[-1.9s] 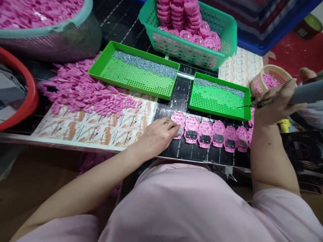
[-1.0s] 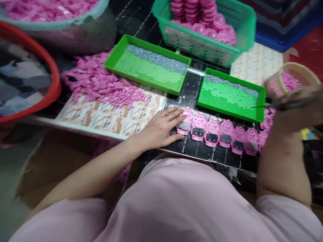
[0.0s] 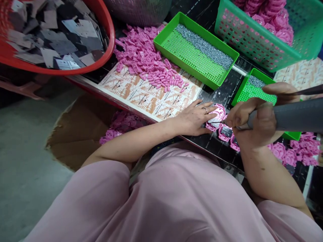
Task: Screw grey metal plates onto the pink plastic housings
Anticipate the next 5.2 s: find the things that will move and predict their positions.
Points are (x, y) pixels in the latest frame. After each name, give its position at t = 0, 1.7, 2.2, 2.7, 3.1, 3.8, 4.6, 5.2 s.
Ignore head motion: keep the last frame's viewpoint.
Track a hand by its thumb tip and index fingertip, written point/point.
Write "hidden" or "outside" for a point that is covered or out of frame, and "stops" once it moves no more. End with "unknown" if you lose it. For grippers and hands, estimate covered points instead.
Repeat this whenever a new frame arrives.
grey electric screwdriver: (290, 117) outside outside (298, 111) (287, 104) outside outside outside
pink housing with grey plate: (216, 118) (213, 116) (213, 117) (215, 117) (216, 117) (214, 117) (216, 113) (182, 112)
pink housing with dark plate: (226, 130) (226, 130) (226, 130) (226, 130) (226, 130) (226, 130) (226, 121) (196, 121)
pink housing with dark plate: (235, 142) (235, 142) (235, 142) (235, 142) (235, 142) (235, 142) (237, 134) (209, 130)
pink housing with grey plate: (252, 140) (252, 140) (252, 140) (252, 140) (252, 140) (252, 140) (250, 138) (223, 134)
pink housing with dark plate: (264, 149) (264, 149) (264, 149) (264, 149) (264, 149) (264, 149) (261, 147) (236, 143)
pink housing with grey plate: (277, 154) (277, 154) (277, 154) (277, 154) (277, 154) (277, 154) (276, 150) (252, 145)
pink housing with grey plate: hidden hidden hidden hidden hidden hidden (299, 159) (269, 154)
left hand: (209, 131)/(217, 116) (209, 127)/(215, 115) (209, 129)/(215, 117) (212, 131)/(216, 121) (213, 130)/(216, 121) (209, 128)/(215, 121) (225, 147)/(240, 137) (199, 147)/(212, 134)
right hand: (259, 106)/(252, 109) outside unknown

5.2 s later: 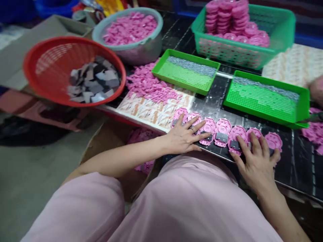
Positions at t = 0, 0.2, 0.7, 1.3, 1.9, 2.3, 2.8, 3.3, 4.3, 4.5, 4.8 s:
light green perforated screw tray: (187, 71) (187, 71) (184, 71) (199, 74) (193, 76) (197, 77) stops
pink housing with grey plate: (179, 119) (171, 117) (169, 109) (168, 120) (168, 120) (169, 115) (169, 117) (167, 117) (162, 116) (164, 116) (164, 117)
pink housing with dark plate: (193, 124) (185, 122) (182, 124) (181, 123) (181, 123) (181, 123) (181, 123) (181, 123) (174, 124) (177, 124) (178, 124)
pink housing with dark plate: (207, 131) (198, 129) stops
pink housing with grey plate: (222, 132) (213, 130) (210, 130) stops
pink housing with dark plate: (237, 140) (227, 136) (225, 138) stops
pink housing with grey plate: (254, 139) (243, 134) (237, 142) stops
pink housing with grey plate: (273, 145) (259, 139) (255, 143) (249, 149) stops
left hand: (200, 149)/(210, 134) (193, 147)/(202, 132) (178, 127)/(183, 116) (158, 101)/(162, 97) (167, 107)/(171, 105) (180, 137)/(184, 124) (183, 138)/(186, 126) (183, 137)/(187, 127) (179, 141)/(182, 128) (181, 140)/(184, 128) (182, 141)/(185, 129)
right hand: (232, 152)/(238, 136) (225, 149)/(229, 132) (202, 100)/(204, 91) (208, 94)/(217, 95) (186, 98)/(182, 95) (179, 98)/(177, 96) (168, 107)/(172, 108) (167, 109)/(170, 109) (179, 103)/(179, 103) (179, 106)/(182, 107) (178, 111)/(183, 112)

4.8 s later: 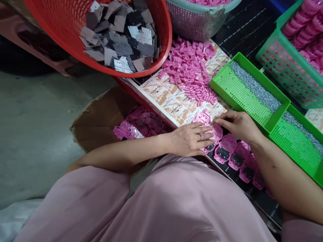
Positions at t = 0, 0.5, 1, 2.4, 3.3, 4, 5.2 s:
pink housing with dark plate: (225, 149) (225, 149) (227, 145) (225, 146) (224, 140) (220, 142) (220, 142)
pink housing with grey plate: (239, 155) (239, 155) (239, 155) (239, 155) (240, 151) (234, 151) (233, 146)
left hand: (207, 155)/(213, 142) (207, 154)/(214, 142) (222, 166)/(229, 154) (220, 161)/(226, 153) (238, 172)/(246, 162) (230, 167)/(239, 159) (243, 178)/(253, 172)
right hand: (214, 120)/(215, 121) (215, 115)/(217, 111) (220, 111)/(219, 108) (218, 103)/(215, 103) (248, 121)/(244, 118) (236, 136)/(238, 132) (263, 148)/(259, 146)

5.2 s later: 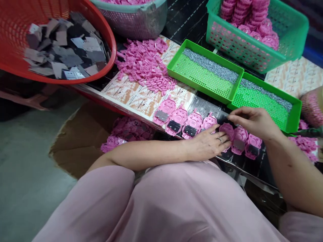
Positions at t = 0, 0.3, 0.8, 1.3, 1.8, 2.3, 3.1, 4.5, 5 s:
handful of small pink plastic pegs: hidden hidden hidden hidden hidden (162, 88) (165, 88) (253, 128) (235, 125)
left hand: (222, 151)/(230, 143) (216, 147)/(225, 144) (217, 147)/(225, 145) (215, 147)/(225, 144) (193, 119)/(201, 118) (160, 97)/(159, 96) (157, 87)/(159, 86) (241, 151)/(240, 150) (234, 153)/(234, 152)
right hand: (227, 116)/(227, 117) (221, 120)/(221, 121) (220, 122)/(223, 123) (219, 121)/(224, 120) (218, 104)/(219, 103) (168, 92)/(169, 95) (170, 89)/(169, 90) (255, 128)/(253, 125) (234, 125)/(233, 125)

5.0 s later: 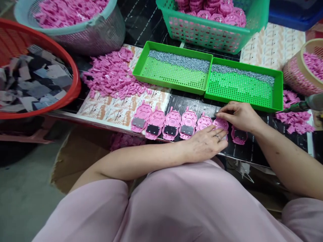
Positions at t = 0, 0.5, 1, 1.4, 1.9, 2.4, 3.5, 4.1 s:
pink housing with grey plate: (239, 134) (239, 134) (239, 134) (242, 127) (236, 132) stops
handful of small pink plastic pegs: (218, 114) (214, 116) (236, 141) (265, 142) (242, 119) (231, 120) hidden hidden
left hand: (221, 144)/(222, 142) (219, 143)/(223, 140) (236, 138)/(243, 119) (253, 141)/(262, 125) (236, 146)/(243, 139) (234, 146)/(242, 139) stops
right hand: (216, 114)/(216, 115) (213, 115)/(219, 111) (236, 144)/(243, 123) (261, 140)/(265, 137) (242, 118)/(242, 117) (230, 119)/(233, 115) (296, 132)/(292, 129) (286, 137)/(284, 134)

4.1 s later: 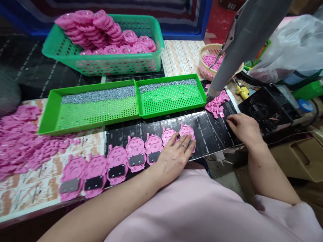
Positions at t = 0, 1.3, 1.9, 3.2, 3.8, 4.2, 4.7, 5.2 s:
pink housing with grey plate: (170, 138) (170, 138) (170, 138) (170, 138) (169, 138) (173, 143) (172, 146) (171, 143)
pink housing with grey plate: (187, 136) (187, 138) (188, 138) (188, 137) (189, 147) stops
small pink plastic button: hidden (213, 131) (185, 130) (186, 131) (186, 131) (186, 131) hidden hidden
small pink plastic button: hidden hidden hidden hidden (215, 115) (214, 122) (168, 133) (170, 135)
left hand: (190, 151)/(195, 142) (189, 153)/(196, 144) (191, 153)/(196, 143) (191, 153)/(196, 144) (179, 151)/(182, 143) (171, 161)/(176, 152) stops
right hand: (227, 120)/(226, 118) (220, 132)/(214, 129) (194, 132)/(189, 131) (217, 119)/(218, 116) (215, 118)/(216, 116) (215, 125)/(215, 122) (170, 135)/(168, 134) (171, 141)/(171, 135)

